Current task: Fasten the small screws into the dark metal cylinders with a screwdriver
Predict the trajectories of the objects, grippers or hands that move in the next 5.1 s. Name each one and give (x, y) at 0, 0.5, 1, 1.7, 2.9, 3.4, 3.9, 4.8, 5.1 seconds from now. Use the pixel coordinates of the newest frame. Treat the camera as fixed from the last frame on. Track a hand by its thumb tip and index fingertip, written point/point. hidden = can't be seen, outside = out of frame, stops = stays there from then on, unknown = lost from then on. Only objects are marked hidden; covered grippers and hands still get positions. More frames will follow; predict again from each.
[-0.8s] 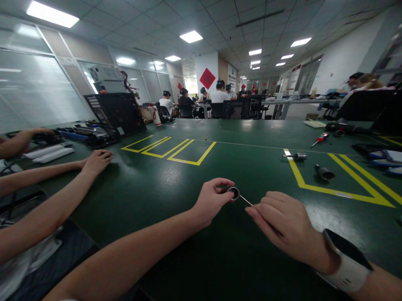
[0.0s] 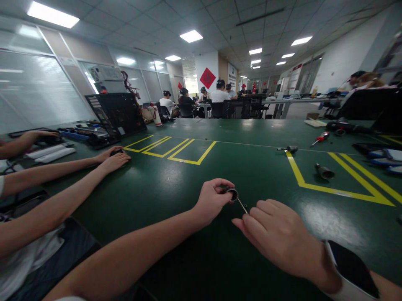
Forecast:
dark metal cylinder: (231, 195) (226, 181) (231, 181) (230, 183) (227, 188) (228, 188) (228, 188) (228, 188) (228, 184)
purple-handled screwdriver: (249, 216) (269, 180) (265, 187) (266, 187) (250, 212) (250, 215) (249, 217) (248, 215) (279, 186)
small screw: (246, 206) (246, 206) (246, 206) (232, 184) hidden hidden hidden hidden hidden
left hand: (235, 195)/(235, 188) (228, 186)/(225, 174) (231, 184)/(228, 175) (229, 185)/(229, 175) (231, 186)/(227, 181) (231, 186)/(227, 181) (232, 187)/(228, 182) (232, 188)/(228, 182) (230, 186)/(230, 179)
right hand: (239, 224)/(249, 234) (264, 176)/(260, 180) (256, 185)/(258, 194) (262, 189)/(258, 186) (248, 215)/(238, 211) (249, 218)/(240, 217) (248, 217)/(239, 218) (248, 217)/(238, 218) (262, 183)/(263, 197)

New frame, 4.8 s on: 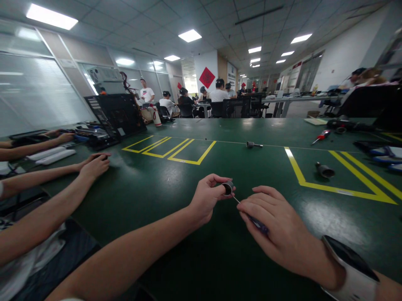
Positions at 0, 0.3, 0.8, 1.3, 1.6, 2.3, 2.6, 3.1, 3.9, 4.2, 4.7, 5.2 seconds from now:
purple-handled screwdriver: (248, 215) (279, 186) (274, 190) (270, 191) (270, 183) (257, 211) (256, 216) (256, 216) (248, 218) (248, 217) (248, 218) (254, 216)
small screw: (261, 217) (261, 217) (261, 217) (256, 213) (234, 187) hidden hidden hidden hidden hidden hidden hidden
left hand: (232, 188)/(228, 182) (230, 186)/(230, 179) (230, 187)/(231, 179) (229, 186)/(231, 177) (232, 186)/(231, 180) (236, 188)/(236, 183) stops
right hand: (248, 217)/(238, 219) (262, 182)/(263, 196) (263, 183)/(267, 196) (263, 180)/(266, 190) (269, 181)/(264, 182) (252, 213)/(245, 210) (252, 216)/(243, 216) (250, 218)/(243, 216) (253, 227)/(240, 222) (253, 226)/(240, 223) (250, 224)/(240, 222) (250, 217)/(244, 219)

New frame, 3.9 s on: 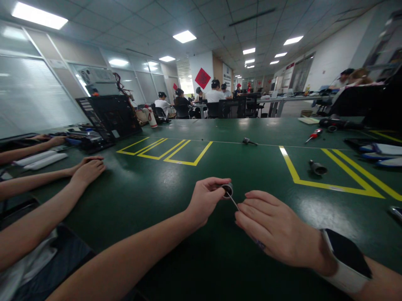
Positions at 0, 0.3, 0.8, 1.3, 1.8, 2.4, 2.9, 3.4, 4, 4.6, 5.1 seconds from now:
dark metal cylinder: (227, 191) (226, 190) (226, 190) (227, 189) (227, 187) (226, 190) (228, 192) (227, 190) (226, 188) (240, 174) (236, 176)
purple-handled screwdriver: (244, 217) (243, 217) (243, 217) (249, 216) (253, 207) (250, 214) (248, 215) (247, 214) (253, 206) (275, 174) (265, 183)
left hand: (231, 190)/(233, 182) (230, 187)/(233, 182) (229, 188)/(232, 182) (230, 190)/(232, 181) (231, 192)/(229, 179) (229, 188)/(230, 182) (230, 189)/(232, 184) (230, 189)/(231, 182) (229, 188)/(230, 178) (249, 183)/(244, 170) (246, 184)/(240, 179)
right hand: (248, 226)/(236, 223) (248, 225)/(235, 223) (246, 224)/(236, 222) (246, 217)/(240, 219) (248, 210)/(240, 208) (246, 215)/(238, 217) (246, 217)/(238, 217) (247, 216)/(237, 219) (248, 207)/(240, 206) (275, 166)/(273, 170) (262, 182)/(257, 181)

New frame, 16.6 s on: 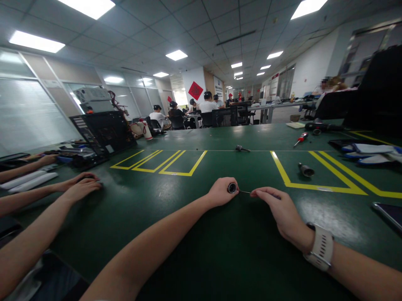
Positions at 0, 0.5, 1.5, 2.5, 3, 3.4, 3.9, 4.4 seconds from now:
right hand: (256, 190)/(252, 193) (250, 196)/(244, 192) stops

